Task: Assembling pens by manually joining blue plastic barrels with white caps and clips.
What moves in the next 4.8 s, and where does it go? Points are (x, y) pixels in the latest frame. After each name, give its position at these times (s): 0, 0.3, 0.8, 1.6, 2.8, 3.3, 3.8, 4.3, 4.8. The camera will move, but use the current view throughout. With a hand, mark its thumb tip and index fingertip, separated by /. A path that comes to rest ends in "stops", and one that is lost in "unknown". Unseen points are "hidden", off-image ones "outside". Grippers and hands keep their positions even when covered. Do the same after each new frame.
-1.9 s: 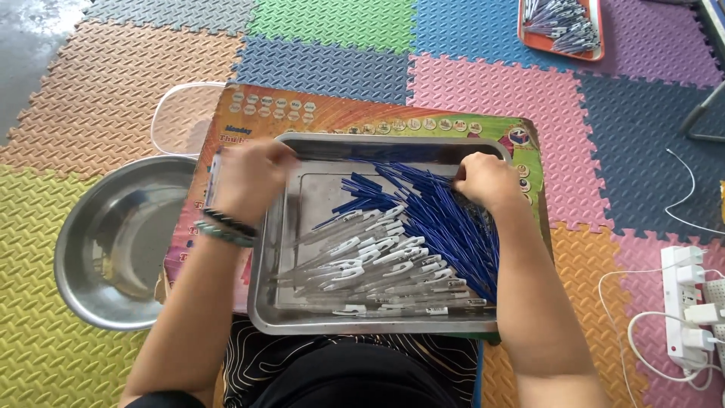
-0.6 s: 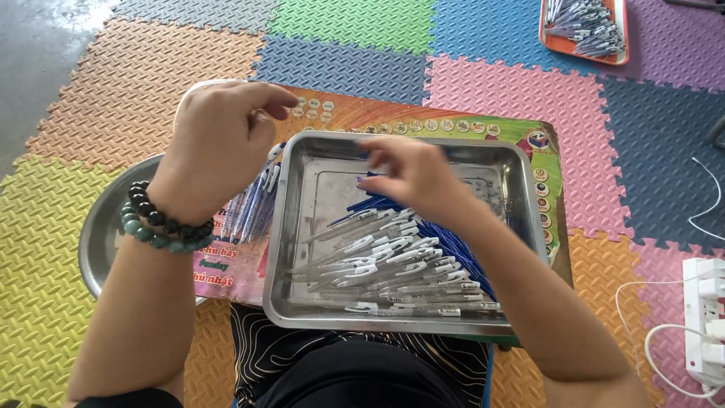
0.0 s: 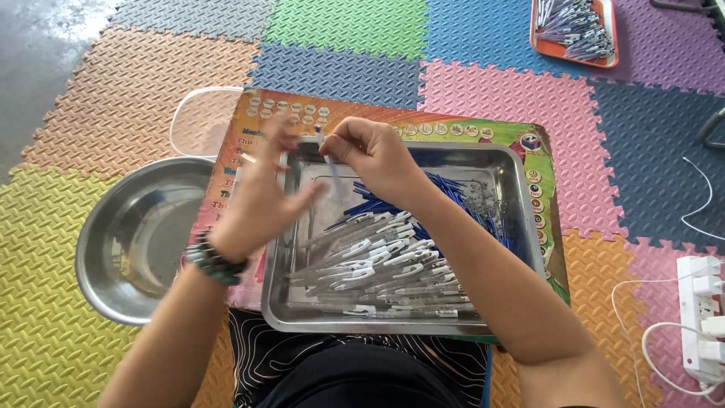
assembled blue and white pen: (334, 176) (330, 187) (288, 158) (230, 193) hidden hidden hidden hidden hidden
clear pen barrel with white clip: hidden hidden hidden hidden (359, 192) (389, 178) (384, 177) (377, 180) (384, 183)
left hand: (324, 188)/(288, 109) (329, 187)/(326, 135) (260, 121)/(268, 104) (226, 188)/(229, 179) (349, 207)/(350, 196) (390, 193)/(393, 160) (386, 191)/(388, 159) (380, 179)/(385, 157) (383, 190)/(391, 166)
right hand: (327, 145)/(325, 152) (330, 128)/(328, 150) (389, 137)/(380, 163) (646, 202)/(650, 176) (426, 164)/(431, 152) (411, 149)/(421, 146) (406, 156)/(407, 157) (426, 166)/(423, 163) (466, 117)/(475, 113)

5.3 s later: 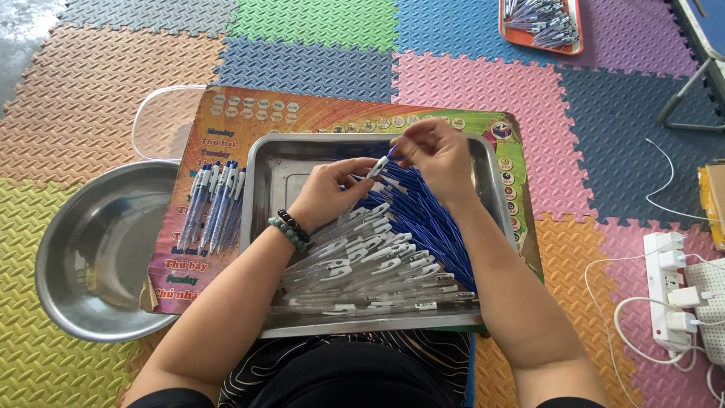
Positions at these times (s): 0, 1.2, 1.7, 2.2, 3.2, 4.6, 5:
short blue pen plunger: hidden (404, 141) (394, 151) (393, 154) hidden hidden hidden
right hand: (397, 137)/(409, 132) (405, 137)/(409, 121) (405, 139)/(400, 137) (399, 146)/(402, 146) (386, 156)/(393, 179) (395, 152)/(410, 191) (398, 146)/(406, 182)

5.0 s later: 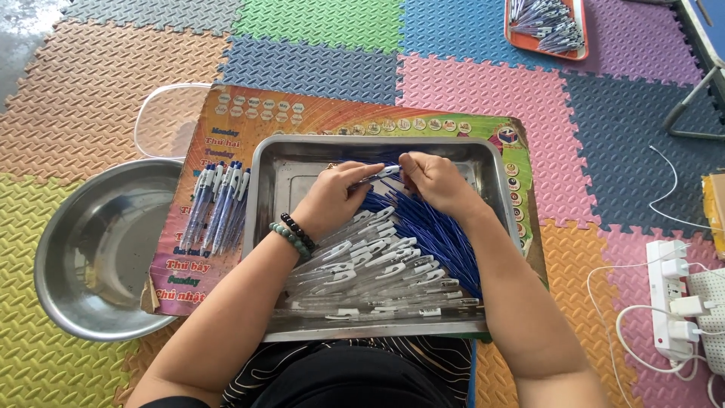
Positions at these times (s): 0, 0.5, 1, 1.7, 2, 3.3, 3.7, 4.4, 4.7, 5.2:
clear pen barrel with white clip: (372, 177) (369, 178) (371, 177) (248, 135) (209, 193) hidden hidden hidden hidden hidden
left hand: (368, 189)/(383, 169) (366, 186)/(380, 168) (366, 185)/(382, 167) (254, 146)/(253, 123) (223, 197)/(216, 184) (345, 234)/(341, 225) (363, 194)/(375, 152) (368, 190)/(379, 144) (367, 189)/(380, 157) (368, 190)/(381, 158)
right hand: (400, 151)/(407, 187) (398, 162)/(408, 180) (398, 166)/(401, 178) (431, 151)/(429, 150) (458, 165)/(458, 163) (452, 183)/(450, 180) (443, 178)/(438, 166) (405, 152)/(414, 146) (401, 151)/(408, 147) (395, 156)/(403, 153)

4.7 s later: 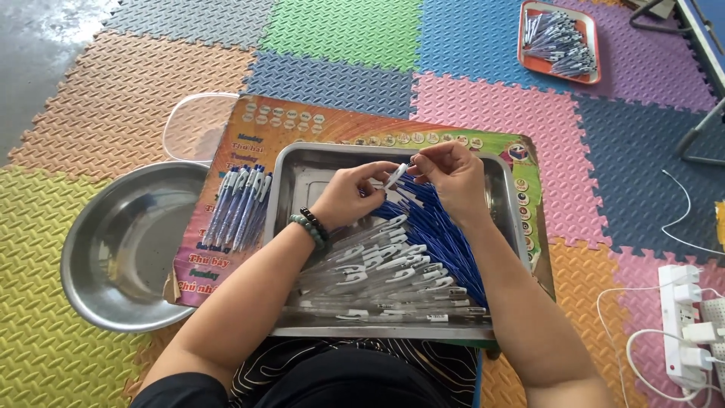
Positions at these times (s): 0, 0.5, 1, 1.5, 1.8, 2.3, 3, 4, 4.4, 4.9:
clear pen barrel with white clip: (389, 184) (390, 183) (385, 175) (363, 161) (368, 163) (375, 183) (381, 187) (375, 186) (381, 187) (385, 186)
thin blue ink refill: hidden hidden hidden hidden hidden (448, 143) (427, 153) hidden hidden hidden
left hand: (380, 194)/(394, 163) (381, 194)/(395, 164) (374, 185)/(391, 160) (359, 167)/(370, 144) (365, 169)/(377, 150) (375, 183)/(388, 164) (380, 190)/(396, 172) (373, 186)/(385, 148) (381, 193)/(393, 171) (383, 193)/(395, 170)
right hand: (415, 158)/(422, 154) (409, 162)/(417, 160) (408, 161)/(408, 164) (406, 195)/(407, 191) (401, 192)/(405, 189) (472, 129)/(488, 119) (451, 136)/(464, 127) (414, 193)/(416, 189) (422, 152)/(429, 137) (417, 153)/(426, 145)

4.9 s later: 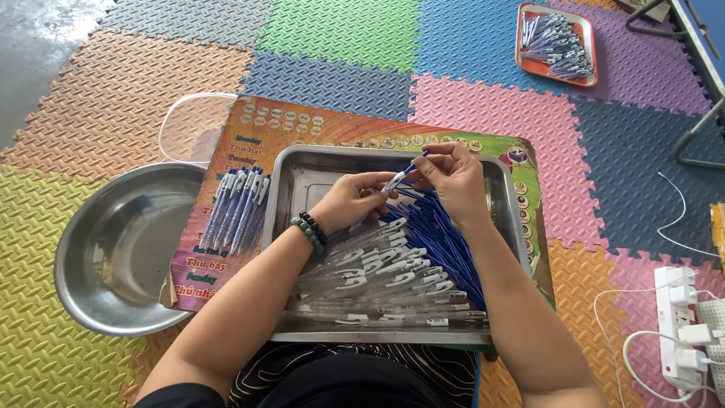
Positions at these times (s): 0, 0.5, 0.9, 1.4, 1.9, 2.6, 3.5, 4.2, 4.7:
clear pen barrel with white clip: (385, 190) (382, 183) (382, 182) (384, 183) (385, 184) (377, 181) (233, 194) hidden hidden
left hand: (383, 197)/(395, 175) (380, 190)/(388, 175) (376, 189)/(387, 174) (376, 194)/(391, 176) (377, 193)/(393, 174) (373, 189)/(385, 167) (233, 195)/(233, 182) (290, 186)/(294, 178) (363, 233)/(360, 228)
right hand: (418, 157)/(426, 150) (419, 164)/(420, 160) (415, 172)/(412, 170) (412, 170)/(410, 174) (413, 171)/(411, 177) (460, 163)/(455, 162) (466, 197)/(465, 196) (450, 190)/(442, 178) (445, 191)/(443, 180)

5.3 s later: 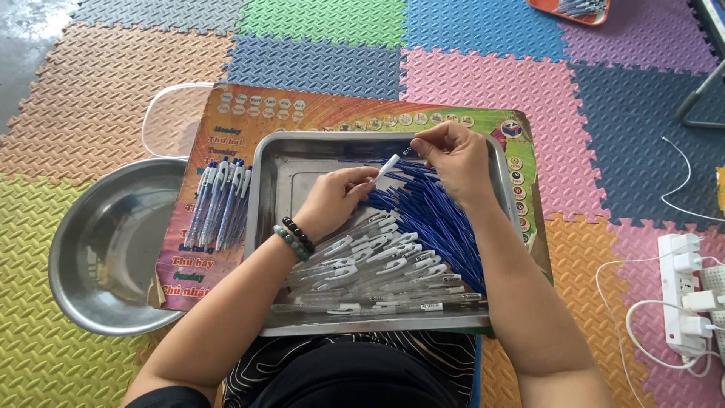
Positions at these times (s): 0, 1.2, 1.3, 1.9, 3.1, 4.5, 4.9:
clear pen barrel with white clip: (378, 175) (377, 178) (376, 176) (354, 167) (373, 186) (365, 174) (370, 178)
short blue pen plunger: hidden hidden hidden hidden hidden (410, 173) (405, 154)
left hand: (367, 187)/(377, 171) (363, 189)/(376, 170) (361, 189)/(375, 169) (352, 169)/(358, 150) (373, 195)/(378, 176) (367, 181)/(372, 163) (369, 189)/(375, 169)
right hand: (409, 143)/(420, 138) (391, 158)/(399, 161) (393, 161)/(396, 162) (413, 192)/(413, 186) (435, 126)/(453, 107) (411, 161)/(410, 157) (407, 148)/(416, 136)

